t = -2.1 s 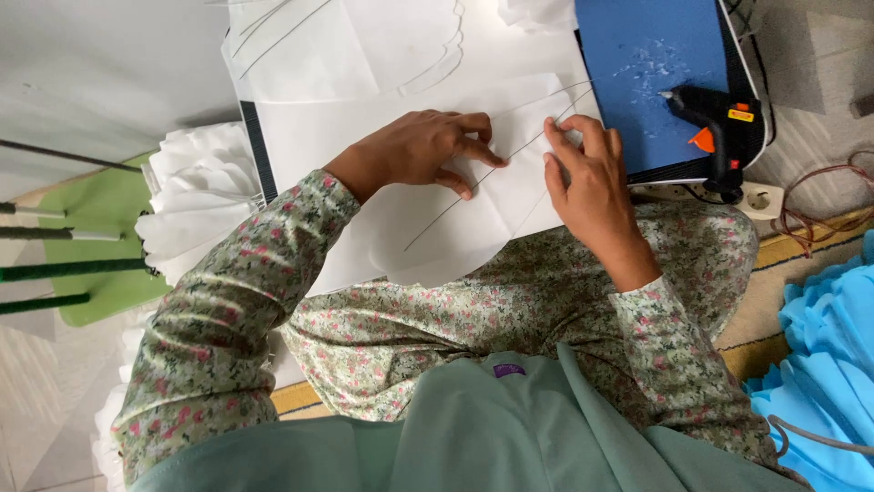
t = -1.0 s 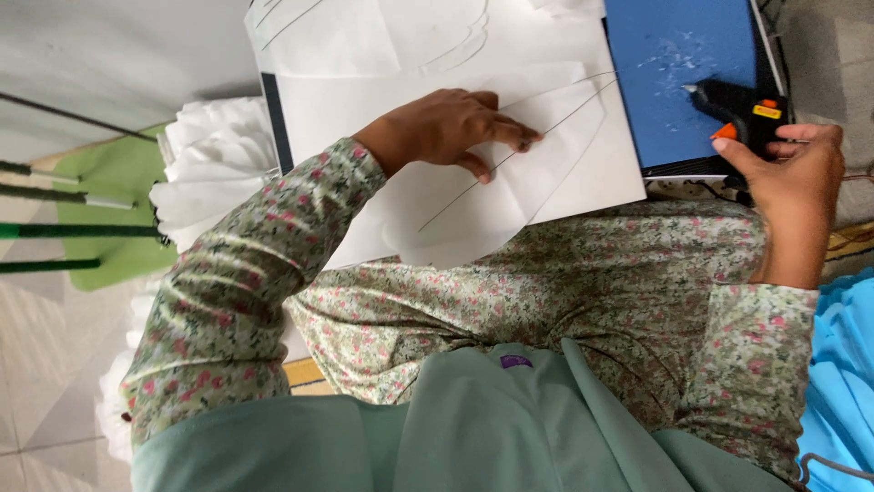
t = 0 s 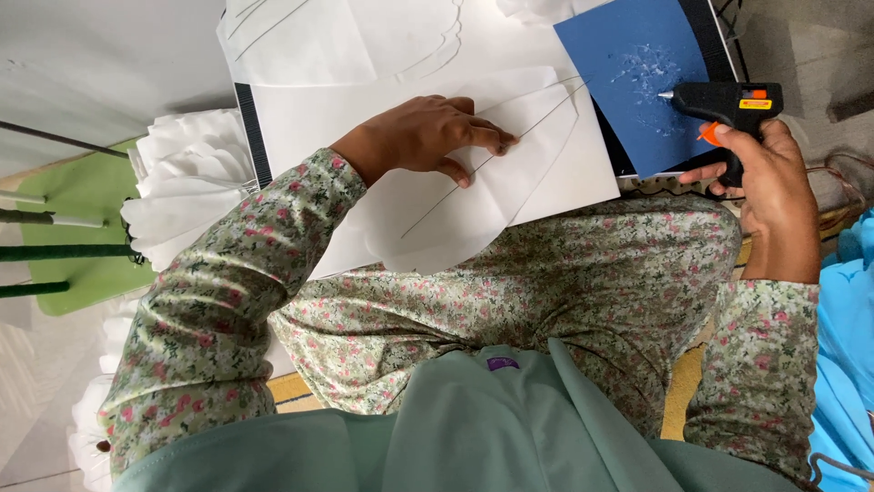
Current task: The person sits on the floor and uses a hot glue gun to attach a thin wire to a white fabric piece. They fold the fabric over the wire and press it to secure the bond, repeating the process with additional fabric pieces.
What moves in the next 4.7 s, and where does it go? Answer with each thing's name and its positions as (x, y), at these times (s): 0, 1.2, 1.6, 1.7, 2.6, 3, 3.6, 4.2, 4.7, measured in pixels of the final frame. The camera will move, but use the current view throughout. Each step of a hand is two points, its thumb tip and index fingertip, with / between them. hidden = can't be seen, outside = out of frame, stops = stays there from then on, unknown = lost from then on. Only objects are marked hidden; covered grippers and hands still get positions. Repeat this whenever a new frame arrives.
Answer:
black hot glue gun: (732, 108) outside (783, 47) (767, 55) (720, 80) (785, 58) (538, 196) (509, 202) (491, 213)
left hand: (461, 188)/(497, 152) (466, 186)/(503, 145) (468, 185)/(503, 145) (467, 184)/(499, 146) (465, 182)/(499, 144) (463, 187)/(503, 145) (484, 158)/(501, 160) (480, 159)/(498, 164) (481, 168)/(499, 164)
right hand: (727, 131)/(732, 117) outside (794, 85)/(851, 23) (795, 94)/(825, 30) (761, 100)/(783, 19) (755, 92)/(738, 89) (532, 210)/(543, 260) (510, 218)/(513, 245) (484, 226)/(496, 254)

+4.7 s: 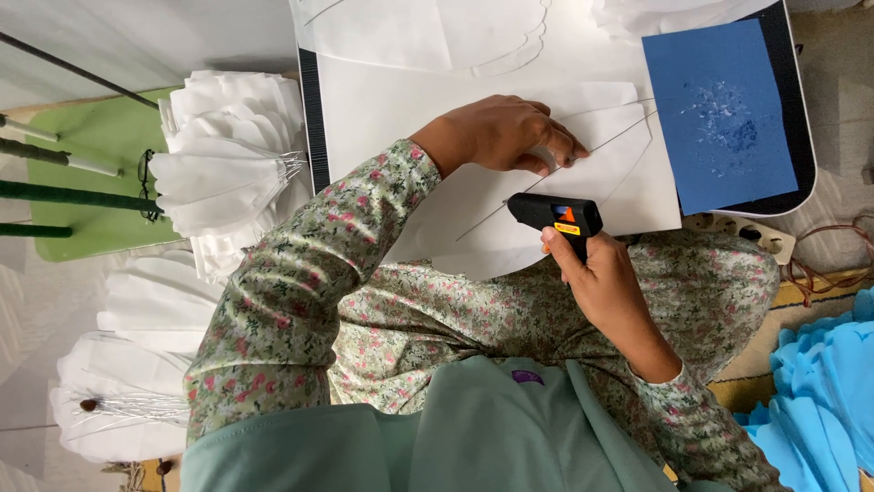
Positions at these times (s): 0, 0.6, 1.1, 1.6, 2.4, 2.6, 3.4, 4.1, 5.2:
black hot glue gun: (563, 219) (561, 218) (522, 235) (515, 240) (531, 226) (520, 231) (516, 231) (557, 206) (559, 201)
left hand: (545, 169)/(565, 167) (538, 182)/(556, 162) (536, 182)/(552, 162) (540, 180)/(557, 159) (536, 181)/(553, 158) (536, 181)/(553, 159) (536, 180)/(553, 161) (542, 168)/(551, 161) (533, 146)/(555, 163)
right hand: (551, 232)/(553, 260) (549, 237)/(558, 264) (511, 256)/(520, 273) (506, 262)/(519, 276) (522, 249)/(539, 277) (513, 254)/(528, 275) (516, 242)/(524, 265) (556, 220)/(560, 248) (556, 216)/(559, 244)

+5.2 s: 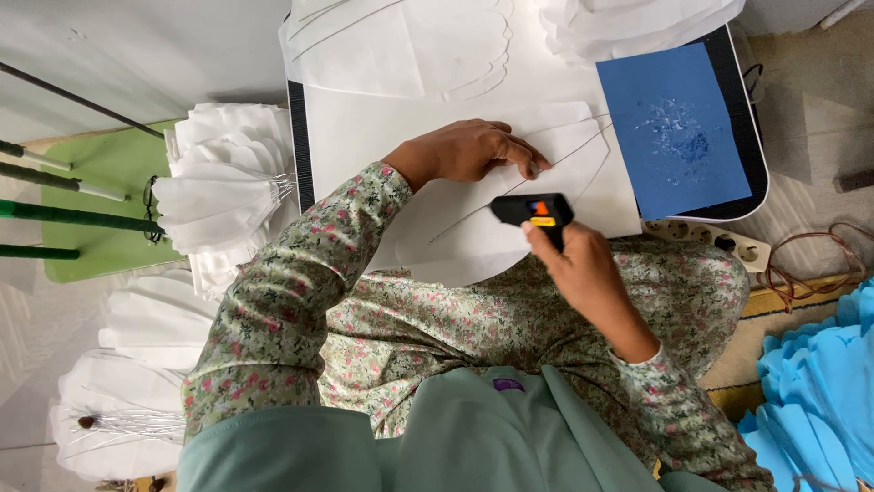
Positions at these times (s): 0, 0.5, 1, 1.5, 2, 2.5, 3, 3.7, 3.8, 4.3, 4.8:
black hot glue gun: (537, 213) (553, 204) (539, 212) (537, 215) (535, 218) (531, 214) (530, 217) (517, 220) (520, 217) (552, 197) (539, 199)
left hand: (511, 164)/(533, 178) (509, 165)/(530, 180) (512, 165)/(534, 169) (509, 168)/(542, 177) (505, 165)/(547, 170) (484, 163)/(503, 162) (434, 216)/(444, 213) (433, 207)/(439, 204) stops
right hand: (534, 227)/(539, 254) (553, 216)/(555, 246) (539, 225)/(542, 249) (539, 226)/(539, 250) (539, 231)/(539, 251) (520, 232)/(528, 257) (519, 230)/(534, 268) (512, 230)/(521, 266) (513, 228)/(526, 266) (544, 214)/(551, 249) (531, 210)/(547, 251)

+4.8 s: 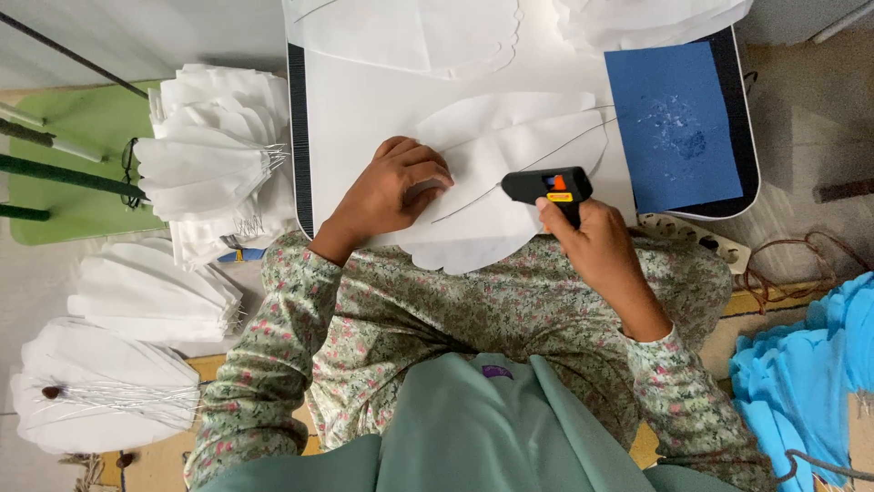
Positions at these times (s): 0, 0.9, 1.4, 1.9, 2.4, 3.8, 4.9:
black hot glue gun: (553, 189) (569, 173) (565, 169) (535, 186) (522, 194) (634, 152) (730, 82)
left hand: (439, 195)/(446, 187) (436, 188)/(444, 180) (434, 188)/(445, 177) (430, 183)/(441, 174) (426, 183)/(439, 173) (426, 184)/(435, 176) (416, 186)/(427, 176)
right hand: (545, 199)/(557, 243) (562, 185)/(565, 222) (563, 179)/(571, 217) (530, 196)/(543, 235) (516, 206)/(537, 244) (618, 160)/(608, 199) (716, 94)/(743, 110)

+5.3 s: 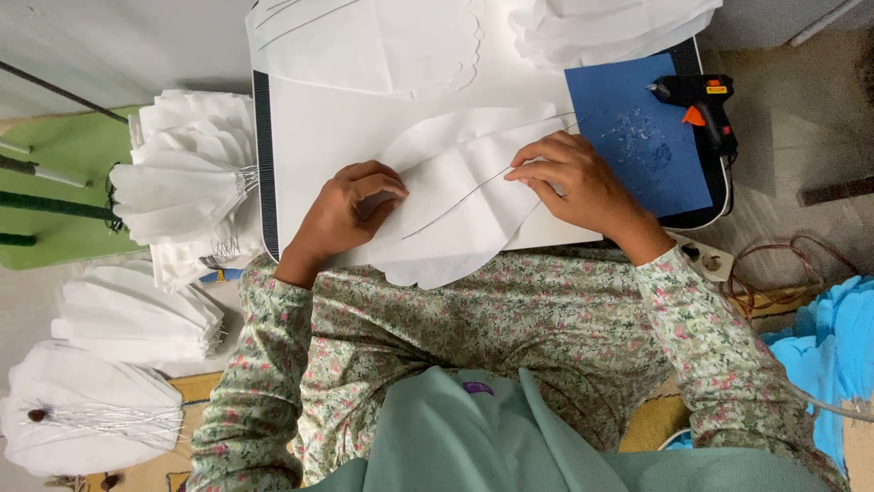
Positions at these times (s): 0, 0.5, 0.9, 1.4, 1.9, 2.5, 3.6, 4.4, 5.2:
white fabric petal: (462, 191) (452, 192) (450, 197) (443, 194) (440, 188) (436, 178) (434, 175) (442, 173) (445, 175)
thin metal wire: (492, 179) (480, 187) (480, 190) (468, 194) (464, 201) hidden hidden hidden hidden
left hand: (396, 204)/(405, 196) (388, 206)/(397, 198) (357, 207)/(375, 202) (403, 272)/(406, 268) (452, 289)/(451, 273) (474, 261)/(440, 218) (481, 277)/(424, 218) (474, 277)/(427, 212) (451, 279)/(401, 221)
right hand: (526, 176)/(516, 180) (511, 182)/(498, 190) (513, 239)/(498, 192) (507, 252)/(490, 196) (486, 207)/(490, 206) (480, 198)/(514, 204) (476, 187)/(520, 193) (489, 219)/(483, 209) (483, 215)/(481, 200)

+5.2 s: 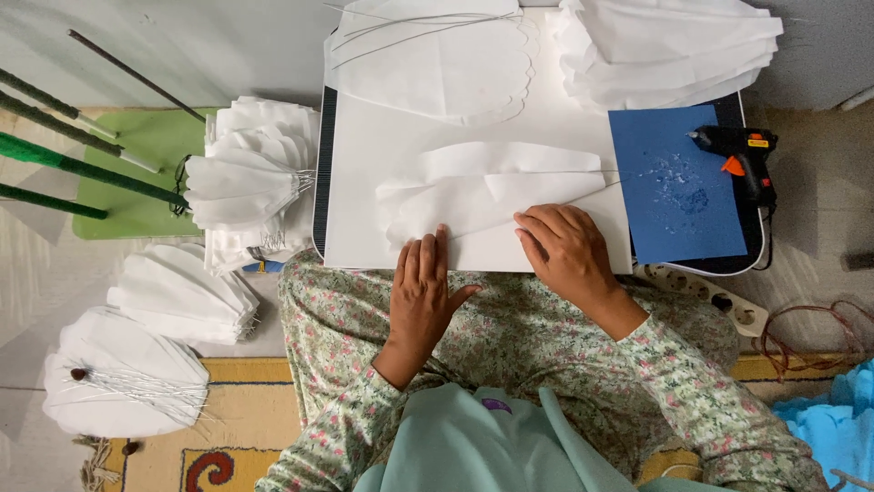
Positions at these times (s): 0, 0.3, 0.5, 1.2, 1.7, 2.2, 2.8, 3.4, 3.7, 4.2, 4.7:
left hand: (482, 292)/(441, 230) (479, 291)/(438, 229) (473, 287)/(434, 228) (527, 300)/(486, 207) (500, 294)/(442, 209) (495, 296)/(440, 213) (529, 295)/(501, 203) (485, 291)/(437, 209) (484, 286)/(436, 210) (517, 238)/(474, 177) (508, 229)/(474, 177)
right hand: (519, 231)/(519, 218) (503, 249)/(500, 221) (506, 249)/(511, 221) (504, 240)/(510, 208) (514, 235)/(536, 202) (541, 231)/(561, 189) (532, 231)/(552, 190) (545, 235)/(562, 197) (546, 237)/(562, 199) (546, 236)/(563, 198) (536, 225)/(545, 188)

